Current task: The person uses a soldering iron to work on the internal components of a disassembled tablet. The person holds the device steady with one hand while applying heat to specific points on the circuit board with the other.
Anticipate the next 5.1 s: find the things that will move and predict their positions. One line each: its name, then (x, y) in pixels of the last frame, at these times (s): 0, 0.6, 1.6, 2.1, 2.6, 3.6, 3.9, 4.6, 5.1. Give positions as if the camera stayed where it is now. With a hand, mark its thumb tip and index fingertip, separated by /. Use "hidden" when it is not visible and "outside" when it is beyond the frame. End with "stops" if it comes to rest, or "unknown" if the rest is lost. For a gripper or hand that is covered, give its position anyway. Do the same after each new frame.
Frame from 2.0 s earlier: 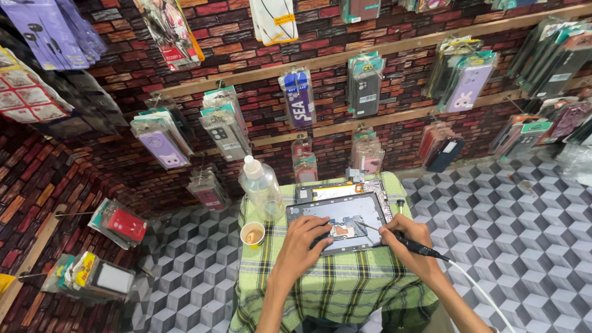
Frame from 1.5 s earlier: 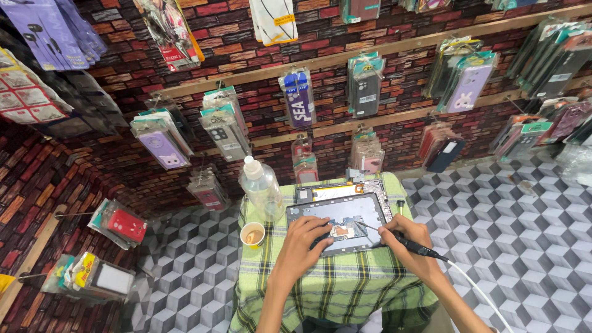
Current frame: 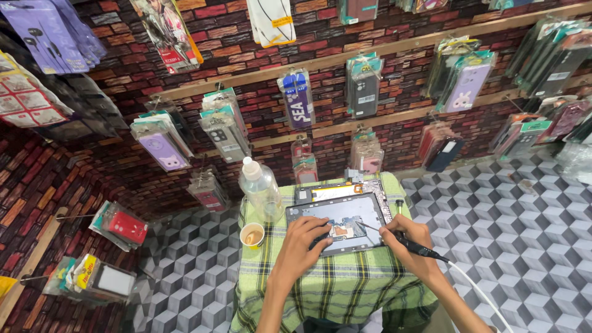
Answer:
black soldering iron with white cord: (407, 242) (408, 244) (409, 244) (410, 243) (411, 243) (415, 246) stops
right hand: (383, 230)/(387, 232) (383, 230)/(389, 235) (385, 230)/(391, 234) (385, 230)/(391, 232) (386, 229)/(392, 234) (390, 231)/(396, 237) (390, 232)/(397, 238) (393, 236)/(400, 242) (391, 237)/(399, 243)

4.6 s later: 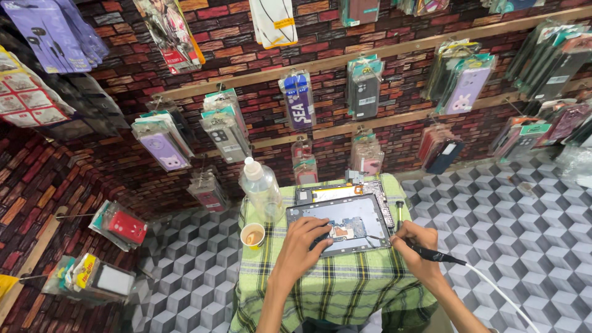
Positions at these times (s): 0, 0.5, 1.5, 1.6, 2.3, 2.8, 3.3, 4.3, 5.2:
black soldering iron with white cord: (419, 250) (418, 251) (410, 249) (409, 249) (404, 246) stops
right hand: (394, 238)/(401, 244) (392, 239)/(400, 245) (385, 238)/(391, 242) (384, 237)/(390, 242) (380, 233)/(385, 236) (380, 232)/(384, 235) (382, 232)/(386, 235) (379, 234)/(384, 236) (377, 236)/(382, 237)

